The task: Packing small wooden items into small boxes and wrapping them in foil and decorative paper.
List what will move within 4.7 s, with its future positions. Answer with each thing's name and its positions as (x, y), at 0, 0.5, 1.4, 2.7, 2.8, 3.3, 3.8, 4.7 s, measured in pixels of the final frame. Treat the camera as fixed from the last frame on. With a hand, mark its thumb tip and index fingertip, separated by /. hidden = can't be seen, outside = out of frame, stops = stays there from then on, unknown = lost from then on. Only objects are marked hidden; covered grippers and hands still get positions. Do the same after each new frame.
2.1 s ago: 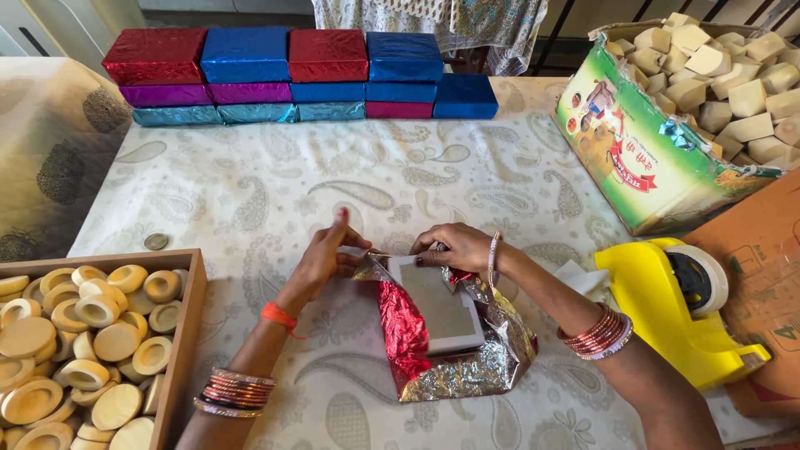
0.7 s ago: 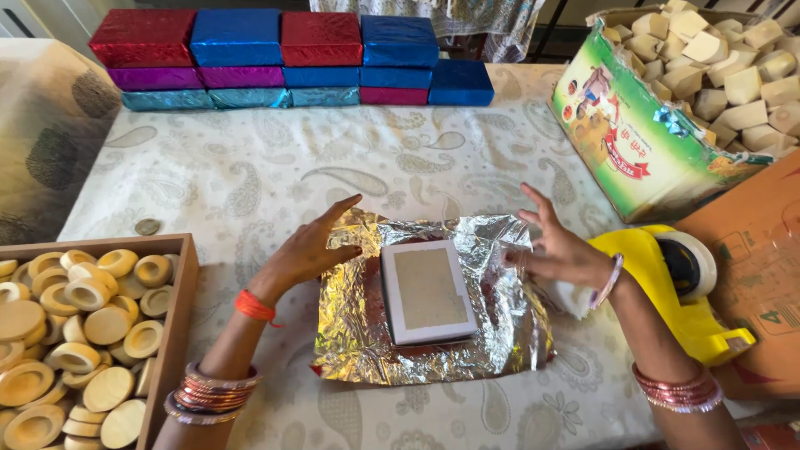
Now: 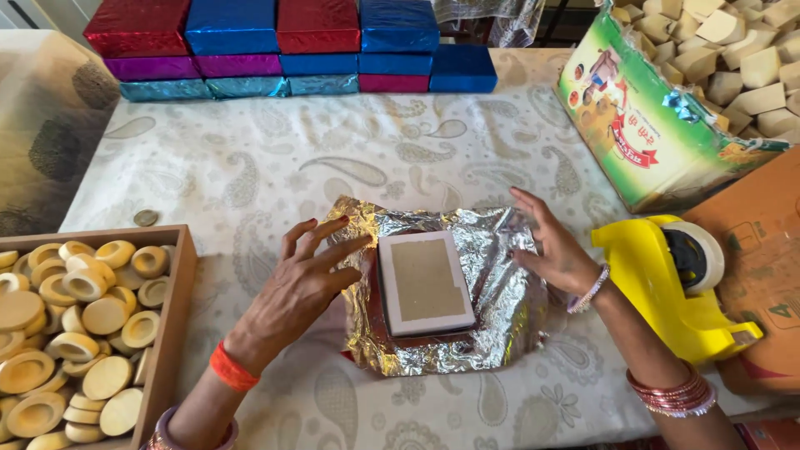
small white cardboard box: (425, 283) (432, 280) (429, 248) (414, 239) (420, 236) (425, 232) (418, 229) (424, 234)
red and silver foil wrapping sheet: (440, 290) (416, 280) (417, 264) (407, 248) (408, 247) (422, 247) (422, 249) (421, 254)
left hand: (336, 281)/(356, 275) (406, 319)/(410, 317) (428, 287)/(412, 259) (437, 318)/(439, 264) (431, 309)/(437, 255) (423, 304)/(437, 254) (414, 271)/(434, 252) (412, 265)/(424, 244)
right hand: (510, 255)/(514, 188) (431, 197)/(405, 159) (463, 279)/(460, 233) (465, 249)/(470, 243) (466, 247)/(472, 243) (468, 243)/(476, 241) (414, 177)/(418, 160) (425, 201)/(432, 197)

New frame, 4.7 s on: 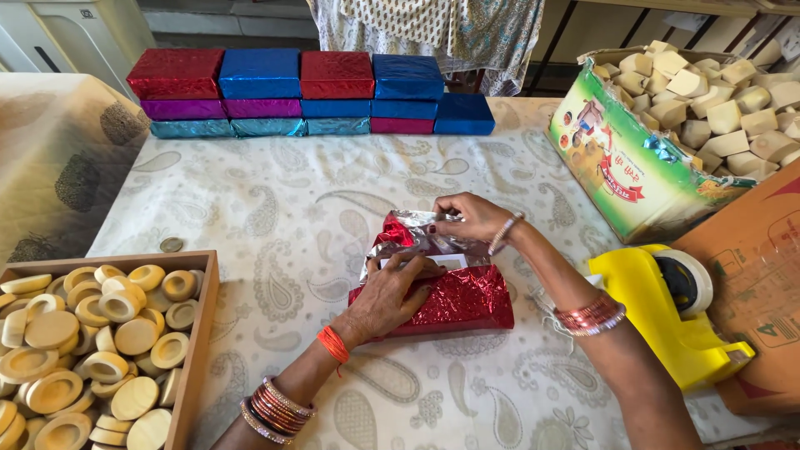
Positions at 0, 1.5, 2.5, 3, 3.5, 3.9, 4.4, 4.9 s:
small white cardboard box: (440, 262) hidden (395, 296) hidden hidden hidden hidden hidden
red and silver foil wrapping sheet: (434, 283) (420, 293) (427, 292) (428, 291) (431, 292) (430, 293) (431, 295) (424, 302)
left hand: (428, 293)/(439, 272) (388, 267)/(371, 216) (487, 444)/(499, 419) (415, 327)/(410, 295) (409, 280)/(409, 234) (400, 276)/(382, 243) (389, 291)/(389, 284) (339, 321)/(349, 307)
right hand: (436, 233)/(441, 229) (454, 294)/(453, 287) (456, 292)/(451, 282) (457, 292)/(456, 286) (457, 296)/(453, 284) (456, 294)/(459, 290) stops

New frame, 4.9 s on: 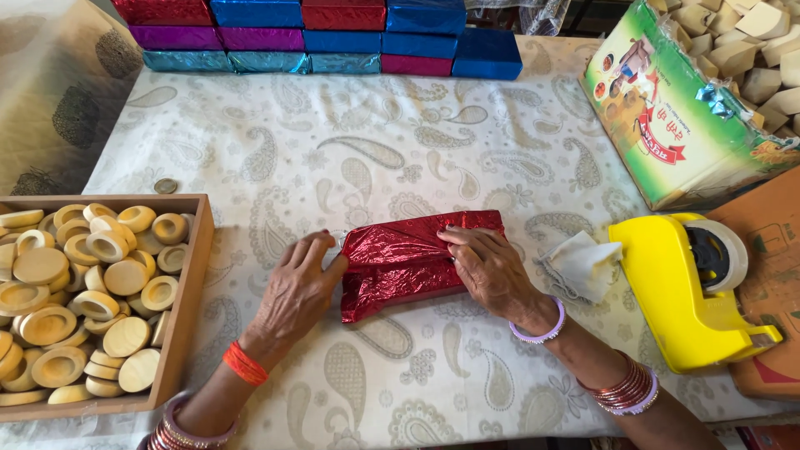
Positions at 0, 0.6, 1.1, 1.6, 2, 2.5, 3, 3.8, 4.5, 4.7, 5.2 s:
left hand: (329, 274)/(340, 261) (434, 288)/(437, 242) (433, 290)/(435, 248) (437, 290)/(436, 245) (439, 289)/(437, 237) (440, 289)/(440, 239) (440, 290)/(440, 238) (441, 303)/(438, 223) (405, 261)/(417, 241) (410, 262)/(413, 246) (413, 266)/(416, 237)
right hand: (454, 255)/(457, 251) (458, 255)/(454, 247) (541, 224)/(536, 197) (501, 253)/(496, 212) (507, 245)/(510, 222) (496, 243)/(493, 206) (513, 234)/(519, 202) (453, 316)/(443, 290) (429, 323)/(426, 268) (425, 323)/(427, 271) (419, 315)/(428, 272)

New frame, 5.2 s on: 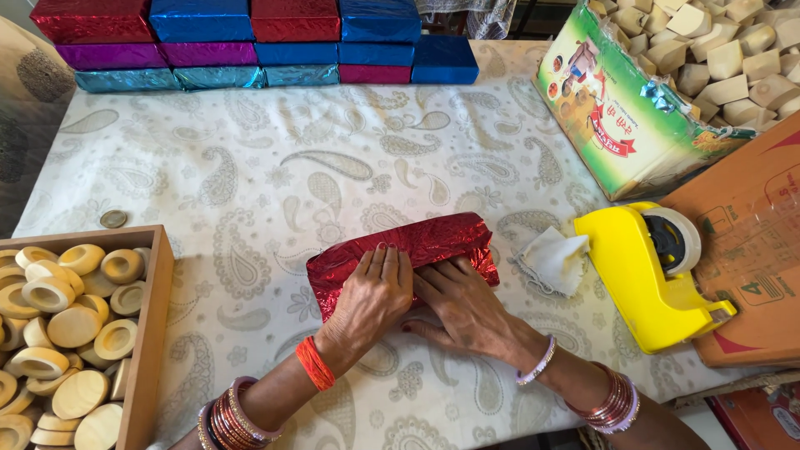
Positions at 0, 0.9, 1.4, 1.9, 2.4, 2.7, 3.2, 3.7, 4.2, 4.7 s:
left hand: (396, 279)/(396, 250) (413, 287)/(399, 255) (417, 305)/(408, 253) (419, 300)/(408, 252) (418, 304)/(412, 251) (409, 294)/(418, 250) (413, 295)/(422, 256) stops
right hand: (407, 329)/(412, 284) (423, 288)/(415, 270) (438, 272)/(440, 268) (484, 239)/(485, 196) (472, 255)/(451, 242) (469, 259)/(458, 252) (465, 282)/(446, 248) (508, 292)/(496, 268) (759, 306)/(755, 281) (728, 317)/(715, 299)

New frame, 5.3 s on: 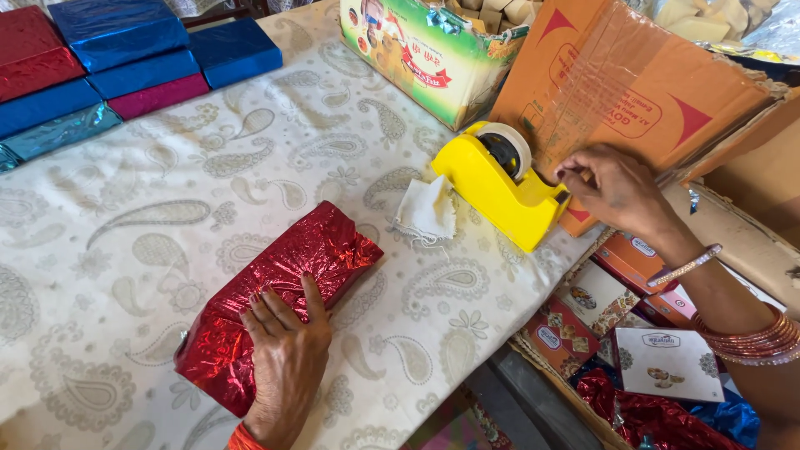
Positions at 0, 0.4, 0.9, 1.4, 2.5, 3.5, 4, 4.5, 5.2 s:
piece of clear tape: (554, 176) (555, 181) (567, 198) (565, 202) (366, 261) (328, 258) hidden hidden hidden
right hand: (565, 182)/(563, 175) (568, 187)/(560, 179) (581, 203)/(588, 188) (570, 207)/(584, 204) (376, 281)/(375, 275) (336, 260)/(328, 255) (332, 263)/(318, 191) (327, 246)/(334, 177) (349, 276)/(299, 262)

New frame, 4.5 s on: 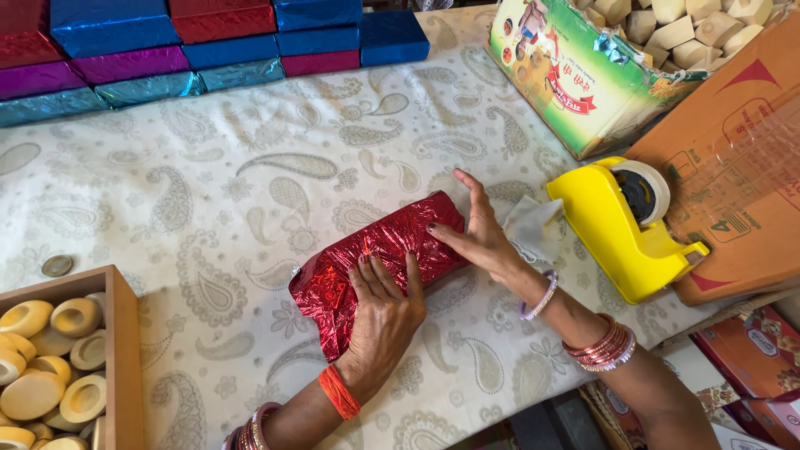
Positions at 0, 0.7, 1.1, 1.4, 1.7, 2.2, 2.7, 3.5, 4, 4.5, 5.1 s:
piece of clear tape: hidden hidden hidden hidden hidden hidden hidden (697, 233) (702, 243) (705, 263) (699, 262)
left hand: (398, 289)/(402, 252) (398, 288)/(398, 258) (381, 316)/(380, 280) (382, 329)/(385, 288) (372, 329)/(379, 307) (364, 335)/(377, 307) (368, 322)/(372, 307) stops
right hand: (433, 235)/(457, 173) (449, 269)/(412, 240) (437, 266)/(406, 235) (431, 276)/(406, 233) (428, 282)/(407, 232) (491, 280)/(479, 236) (720, 251)/(707, 236) (708, 237)/(705, 229) (722, 258)/(713, 245) (718, 272)/(729, 264) (705, 267)/(722, 271)

